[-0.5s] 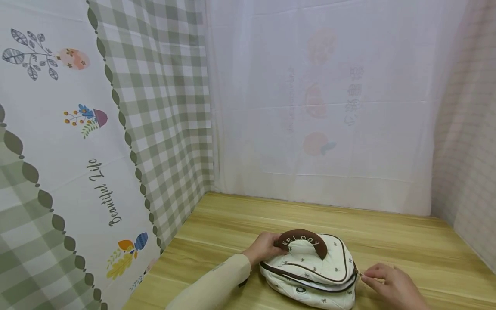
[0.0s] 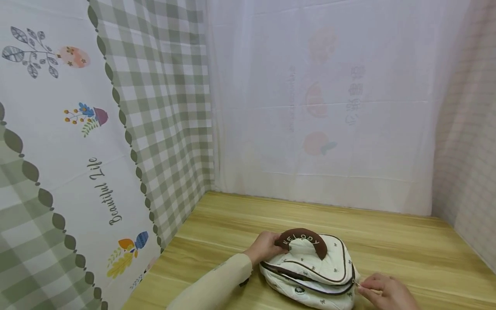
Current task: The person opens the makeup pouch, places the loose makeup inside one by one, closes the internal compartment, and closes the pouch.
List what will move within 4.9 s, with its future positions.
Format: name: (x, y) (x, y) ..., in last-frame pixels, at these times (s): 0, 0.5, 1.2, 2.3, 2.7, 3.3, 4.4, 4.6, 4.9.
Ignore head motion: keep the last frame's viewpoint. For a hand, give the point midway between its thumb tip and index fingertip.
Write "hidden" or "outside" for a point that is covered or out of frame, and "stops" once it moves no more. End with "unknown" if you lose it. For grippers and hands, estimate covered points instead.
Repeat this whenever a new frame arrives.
left hand: (293, 252) (293, 251) (283, 259) (295, 272) (290, 230) (296, 225) (306, 245) stops
right hand: (364, 293) (356, 287) (346, 248) (329, 232) (330, 234) (330, 234) (331, 237) (333, 239) (339, 244)

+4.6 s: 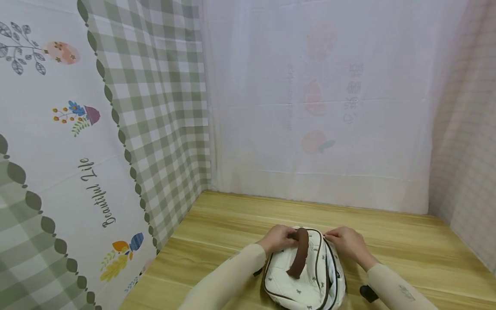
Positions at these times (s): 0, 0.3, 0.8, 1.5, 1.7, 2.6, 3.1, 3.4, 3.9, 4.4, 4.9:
white patterned makeup pouch with brown handle: (305, 268) (305, 267) (306, 268) (305, 267) (306, 267) (311, 260) stops
left hand: (303, 245) (303, 244) (304, 244) (303, 241) (301, 241) (287, 250) (291, 268) (291, 258) stops
right hand: (332, 238) (337, 244) (342, 258) (345, 291) (346, 297) (352, 247) (343, 234) (342, 234) (342, 235) (344, 236) (360, 246)

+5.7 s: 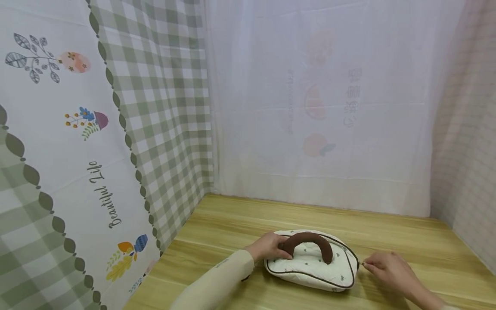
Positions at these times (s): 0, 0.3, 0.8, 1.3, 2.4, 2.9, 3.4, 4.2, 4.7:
left hand: (296, 258) (297, 258) (297, 257) (296, 257) (297, 249) (296, 249) (296, 242) (283, 231) (281, 236)
right hand: (372, 268) (373, 274) (373, 286) (369, 298) (334, 291) (332, 279) (341, 275) (350, 265) (352, 260)

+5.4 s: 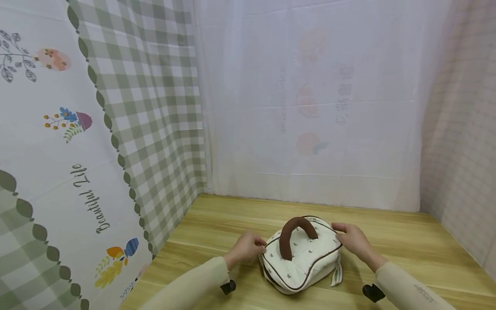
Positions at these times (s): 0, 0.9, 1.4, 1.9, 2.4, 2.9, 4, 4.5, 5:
left hand: (272, 251) (276, 241) (286, 215) (294, 220) (294, 229) (279, 227) (278, 218) (280, 228) (275, 232)
right hand: (340, 232) (332, 232) (331, 252) (324, 270) (325, 278) (337, 260) (353, 244) (349, 257) unknown

